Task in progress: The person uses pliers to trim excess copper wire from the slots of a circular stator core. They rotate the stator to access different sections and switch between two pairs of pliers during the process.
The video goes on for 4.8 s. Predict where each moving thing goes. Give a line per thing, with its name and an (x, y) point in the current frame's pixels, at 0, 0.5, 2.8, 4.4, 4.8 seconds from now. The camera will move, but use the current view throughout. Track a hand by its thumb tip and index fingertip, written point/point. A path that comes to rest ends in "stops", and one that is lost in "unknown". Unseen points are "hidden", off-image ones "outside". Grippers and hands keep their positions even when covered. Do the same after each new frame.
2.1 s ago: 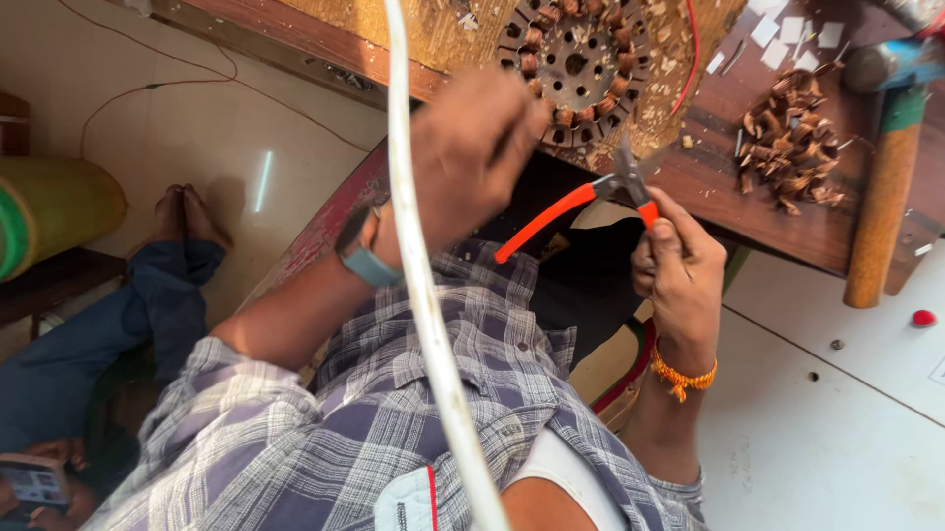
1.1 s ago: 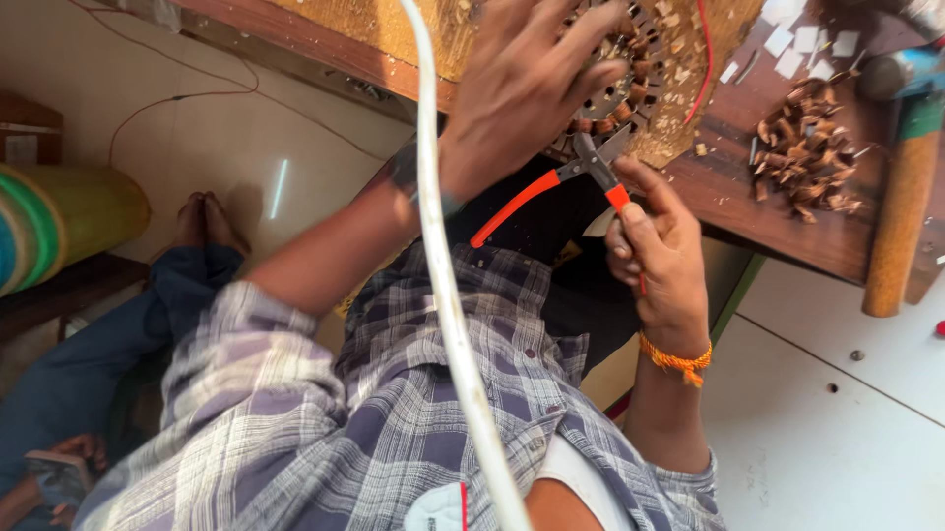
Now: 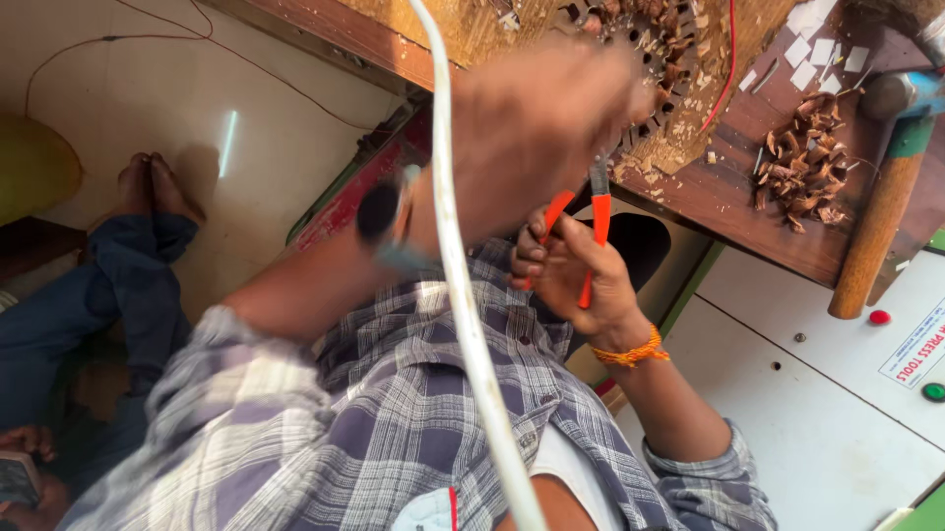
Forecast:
red-handled cutting pliers: (591, 204) (613, 211) (591, 181) (616, 213) (743, 226)
left hand: (628, 111)/(591, 109) (646, 39)/outside (654, 74)/(642, 26) unknown
right hand: (574, 224)/(546, 237) (589, 219)/(570, 224) (646, 191)/(622, 179) (593, 229)/(561, 232) (730, 279)/(709, 232)

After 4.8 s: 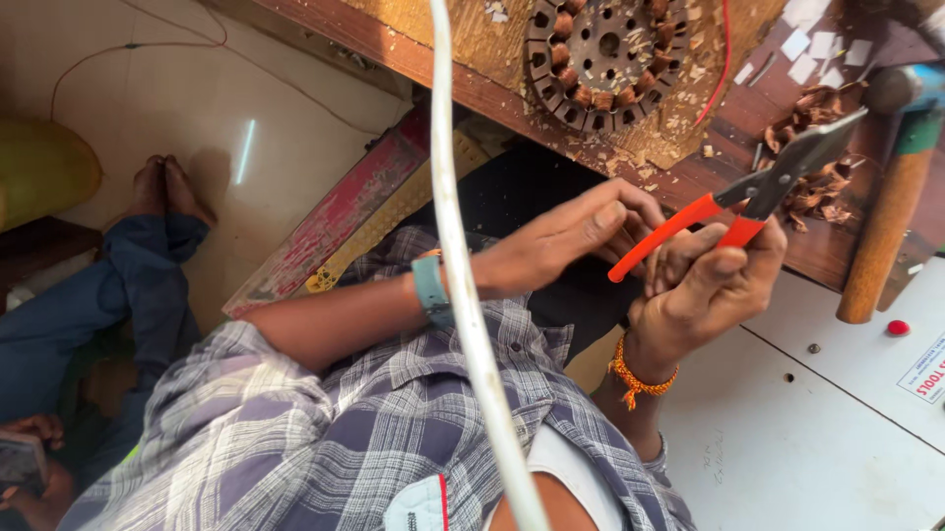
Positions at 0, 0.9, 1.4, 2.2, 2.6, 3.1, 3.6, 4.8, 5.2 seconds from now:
circular stator core with copper coils: (607, 52) (619, 52) (612, 49) (600, 45) (600, 45) (608, 56) (594, 69) (574, 51) (574, 51)
red-handled cutting pliers: (738, 207) (600, 172) (609, 148) (594, 160) (623, 165) (602, 167) (610, 171) (577, 168) (597, 167)
left hand: (621, 217)/(655, 231) (581, 104)/(600, 11) unknown
right hand: (725, 259)/(706, 215) (632, 203)/(612, 181) (649, 169)/(652, 150) (631, 207)/(629, 157) (633, 203)/(638, 162) (631, 205)/(643, 166) (638, 187)/(647, 145) (612, 201)/(627, 159) (627, 192)/(632, 158)

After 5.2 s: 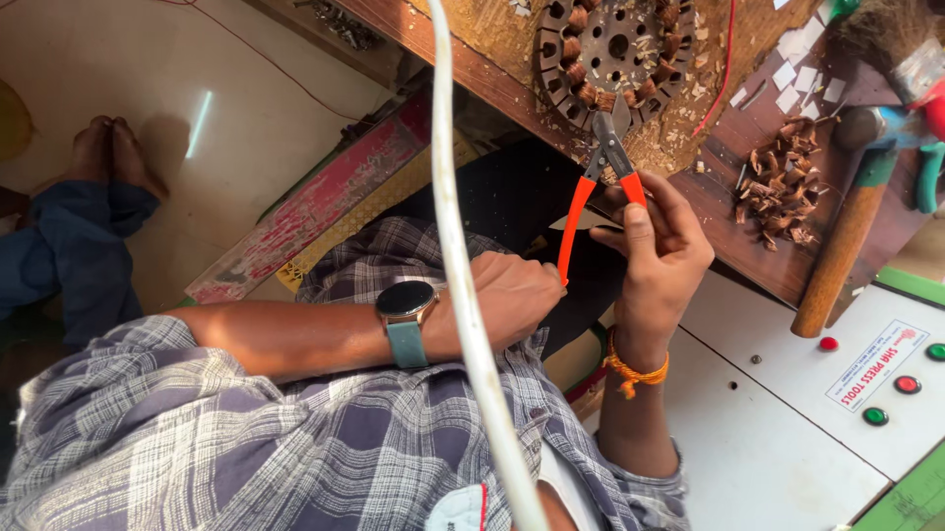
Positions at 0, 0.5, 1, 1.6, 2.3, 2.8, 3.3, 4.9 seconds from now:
circular stator core with copper coils: (616, 52) (616, 52) (619, 60) (622, 68) (625, 68) (622, 69) (629, 73) (663, 75)
red-handled cutting pliers: (607, 177) (605, 192) (592, 187) (591, 192) (586, 192) (590, 190) (589, 193) (604, 192)
right hand: (635, 205)/(641, 172) (624, 217)/(550, 218) (574, 218)/(548, 229) (602, 234)/(614, 193) (596, 229)/(616, 186) (602, 233)/(604, 190) (605, 229)/(604, 186) (634, 240)/(636, 193)

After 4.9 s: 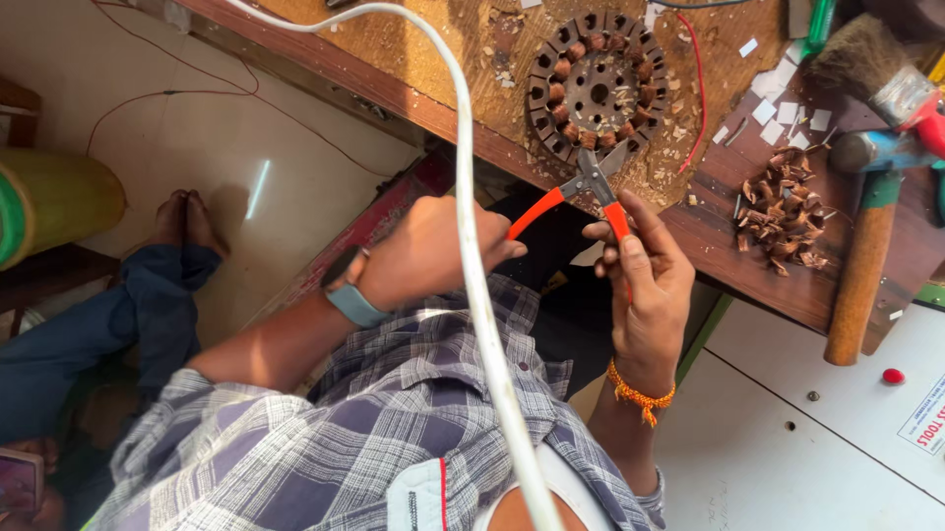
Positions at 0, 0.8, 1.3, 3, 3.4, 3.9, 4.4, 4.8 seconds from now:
circular stator core with copper coils: (598, 91) (598, 91) (611, 63) (619, 82) (619, 69) (708, 93) (742, 105) (744, 146)
red-handled cutting pliers: (588, 195) (576, 190) (570, 176) (777, 190) (736, 79) (796, 133) stops
left hand: (519, 255)/(479, 249) (517, 264)/(507, 261) (655, 26)/outside (608, 44)/(644, 5) (610, 162)/(681, 15) (669, 196)/outside (679, 220)/(732, 23) (683, 261)/(742, 114)
right hand: (622, 237)/(622, 195) (596, 211)/(514, 216) (557, 221)/(526, 178) (727, 209)/(783, 180) (755, 103)/(791, 88) (782, 223)/(725, 169) (772, 210)/(763, 77) (765, 253)/(771, 115)

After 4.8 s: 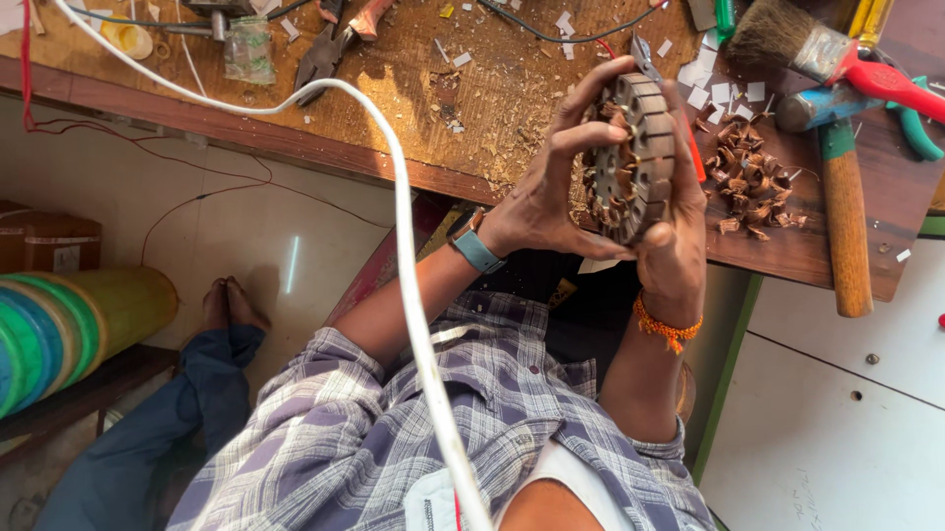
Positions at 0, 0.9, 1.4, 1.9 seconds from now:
circular stator core with copper coils: (629, 156) (590, 167) (590, 167) (569, 155)
left hand: (632, 262)/(615, 132) (453, 240)/(428, 124) (541, 269)/(561, 200) (557, 215)/(556, 136)
right hand: (669, 242)/(665, 120) (555, 212)/(580, 140) (831, 177)/(835, 155) (806, 200)/(808, 174)

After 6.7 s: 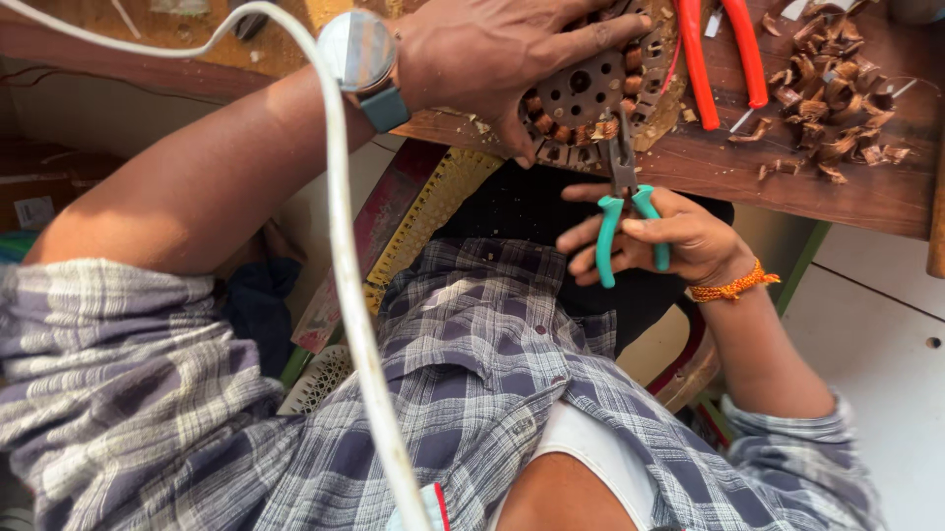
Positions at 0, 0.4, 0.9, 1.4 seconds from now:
circular stator core with copper coils: hidden (592, 90) (600, 81) (630, 75)
teal-handled nose pliers: (625, 199) (633, 202) (634, 211) (913, 139)
right hand: (629, 221)/(569, 200) (622, 228)/(626, 242) (615, 218)/(622, 212) (882, 147)/(913, 150)

